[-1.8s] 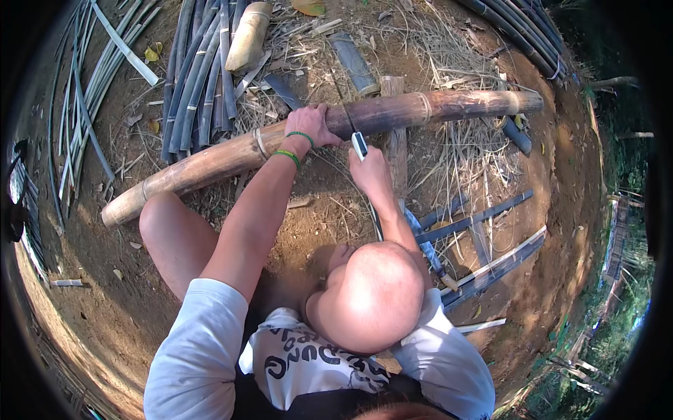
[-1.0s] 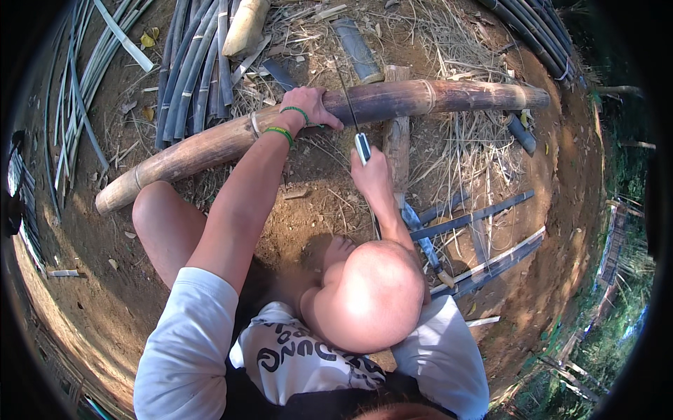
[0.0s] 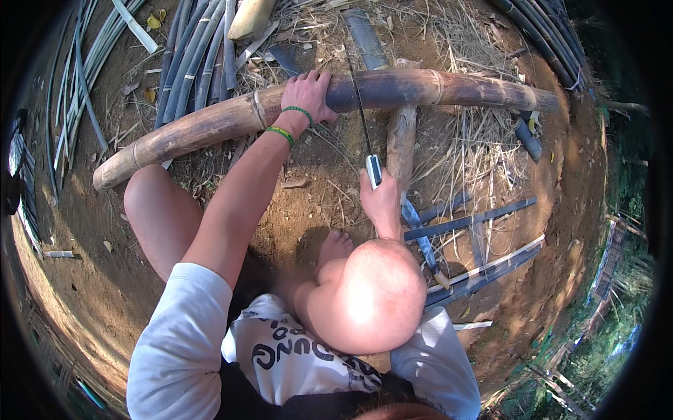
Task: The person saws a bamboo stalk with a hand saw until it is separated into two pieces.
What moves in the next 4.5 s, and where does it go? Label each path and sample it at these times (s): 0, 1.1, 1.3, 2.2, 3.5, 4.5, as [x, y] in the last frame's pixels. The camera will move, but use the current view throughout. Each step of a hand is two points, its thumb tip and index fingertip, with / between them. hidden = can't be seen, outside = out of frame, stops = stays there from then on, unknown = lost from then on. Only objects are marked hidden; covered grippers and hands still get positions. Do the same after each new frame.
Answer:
hand saw with white and black handle: [371, 159] [361, 123] [366, 154] [361, 143] [365, 141] [403, 214]
left hand: [331, 118]/[324, 77] [331, 113]/[318, 76] [330, 114]/[320, 74] [327, 111]/[316, 74] [326, 98]/[318, 72] [331, 115]/[328, 71]
right hand: [365, 169]/[370, 178] [352, 137]/[358, 147] [355, 164]/[362, 170] [354, 154]/[359, 163] [356, 146]/[361, 153] [388, 229]/[396, 225]

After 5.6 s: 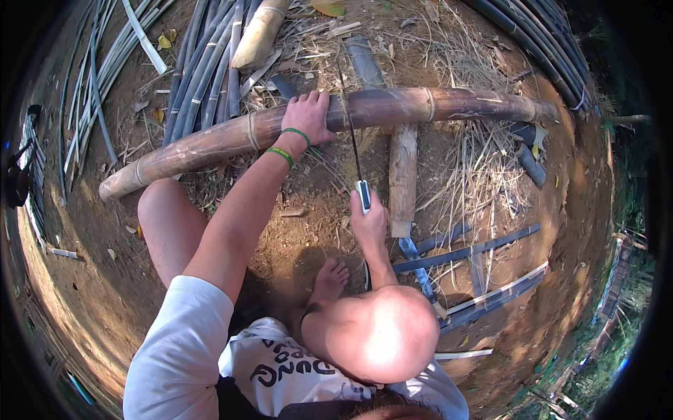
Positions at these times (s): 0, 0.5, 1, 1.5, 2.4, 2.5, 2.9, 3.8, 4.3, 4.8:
thick brown bamboo stalk: [335, 111] [336, 111] [332, 112] [337, 110] [335, 107] [335, 106] [337, 112] [332, 119] [334, 123] [333, 130]
hand saw with white and black handle: [362, 183] [357, 161] [361, 181] [361, 174] [367, 218] [362, 183] [372, 224] [357, 167] [353, 127] [369, 228]
left hand: [331, 135]/[324, 97] [336, 135]/[326, 97] [333, 136]/[323, 99] [337, 134]/[324, 100] [336, 130]/[323, 97] [335, 131]/[323, 98] [337, 135]/[325, 99] [331, 141]/[325, 102] [328, 142]/[326, 105] [331, 152]/[326, 114]
right hand: [353, 192]/[359, 193] [347, 169]/[355, 175] [351, 187]/[357, 192] [350, 181]/[357, 189] [355, 218]/[362, 224] [352, 189]/[361, 198] [360, 229]/[366, 238] [352, 179]/[361, 191] [346, 134]/[355, 148] [360, 230]/[369, 239]

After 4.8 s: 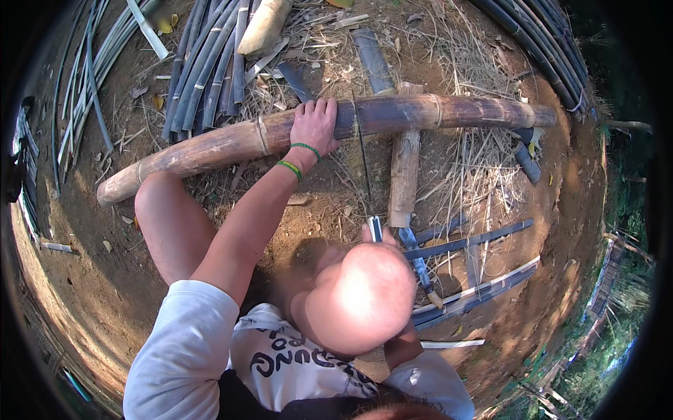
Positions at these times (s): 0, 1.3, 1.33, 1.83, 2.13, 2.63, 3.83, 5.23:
thick brown bamboo stalk: [340, 119] [340, 120] [340, 122] [340, 116] [337, 117] [336, 114] [339, 124] [337, 133]
hand saw with white and black handle: [373, 216] [366, 140] [366, 142] [370, 221] [365, 158] [366, 159] [381, 203] [381, 204]
left hand: [337, 140]/[333, 102] [336, 145]/[332, 103] [337, 146]/[330, 102] [338, 144]/[326, 108] [336, 143]/[323, 108] [334, 137]/[323, 102] [337, 148]/[329, 105] [337, 154]/[329, 115]
right hand: [365, 218]/[372, 228] [358, 151]/[366, 165] [359, 151]/[367, 165] [358, 226]/[368, 233] [355, 167]/[360, 179] [356, 168]/[363, 180] [377, 216]/[382, 207] [373, 212]/[378, 214]

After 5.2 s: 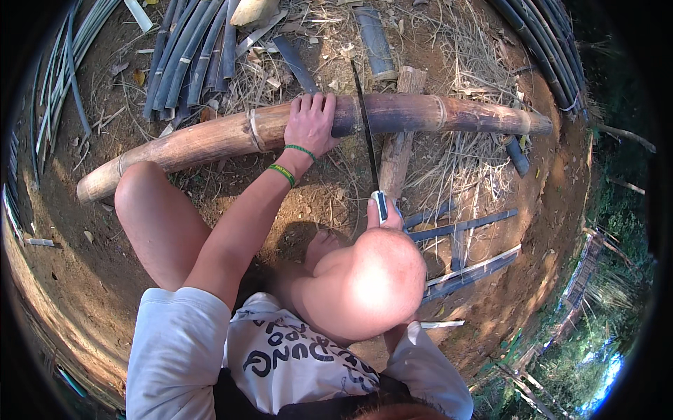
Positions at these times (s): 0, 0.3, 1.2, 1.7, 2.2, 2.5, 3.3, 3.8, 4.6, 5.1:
hand saw with white and black handle: [377, 192] [379, 220] [379, 212] [369, 190] [371, 156] [378, 201] [378, 204] [379, 218] [374, 212] [374, 216]
right hand: [370, 200]/[374, 201] [373, 201]/[376, 201] [367, 204]/[374, 205] [364, 194]/[367, 200] [361, 167]/[368, 178] [375, 197]/[373, 203] [370, 210]/[374, 217] [367, 220]/[369, 223] [365, 207]/[370, 207] [365, 199]/[369, 205]

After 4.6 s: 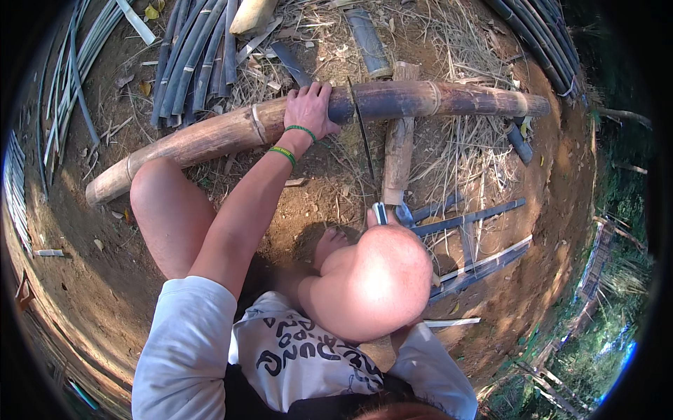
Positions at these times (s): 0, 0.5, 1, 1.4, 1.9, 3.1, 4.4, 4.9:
thick brown bamboo stalk: [335, 104] [338, 102] [337, 98] [337, 97] [334, 92] [334, 86] [331, 84] [340, 114]
hand saw with white and black handle: [377, 204] [379, 208] [374, 179] [376, 192] [362, 130] [368, 161] [396, 105] [414, 107]
left hand: [335, 131]/[328, 87] [338, 124]/[328, 84] [335, 123]/[324, 81] [339, 123]/[327, 81] [335, 114]/[322, 76] [333, 108]/[321, 71] [325, 109]/[315, 67] [325, 140]/[336, 96]
right hand: [368, 199]/[374, 200] [368, 191]/[373, 199] [364, 185]/[370, 191] [363, 195]/[369, 202] [355, 137]/[362, 147] [361, 167]/[367, 174] [384, 113]/[379, 119] [405, 114]/[418, 114]

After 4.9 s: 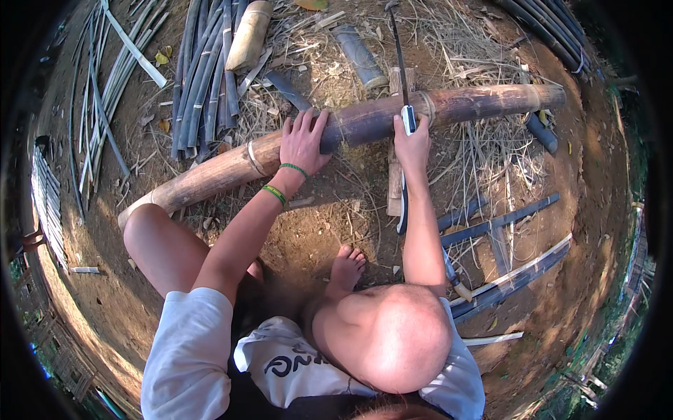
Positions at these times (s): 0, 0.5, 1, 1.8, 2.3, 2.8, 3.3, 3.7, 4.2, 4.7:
thick brown bamboo stalk: [334, 129] [334, 128] [330, 124] [334, 143] [333, 142] [332, 140] [333, 137] [339, 139] [330, 141] [336, 142]
hand saw with white and black handle: [407, 108] [405, 106] [401, 116] [381, 226] [395, 243] [355, 151] [355, 152] [382, 205] [382, 221] [379, 218]
left hand: [326, 157]/[327, 112] [344, 175]/[363, 150] [327, 150]/[310, 101] [335, 163]/[322, 124] [335, 163]/[323, 124] [331, 161]/[321, 124] [331, 161]/[320, 121] [337, 161]/[326, 123] [328, 162]/[319, 124] [335, 164]/[324, 125]
right hand: [398, 117]/[414, 116] [396, 114]/[413, 112] [391, 139]/[401, 129] [374, 246]/[384, 244] [383, 263]/[395, 265] [352, 172]/[365, 177] [352, 177]/[364, 183] [377, 226]/[389, 228] [375, 238]/[381, 242] [377, 238]/[384, 244]

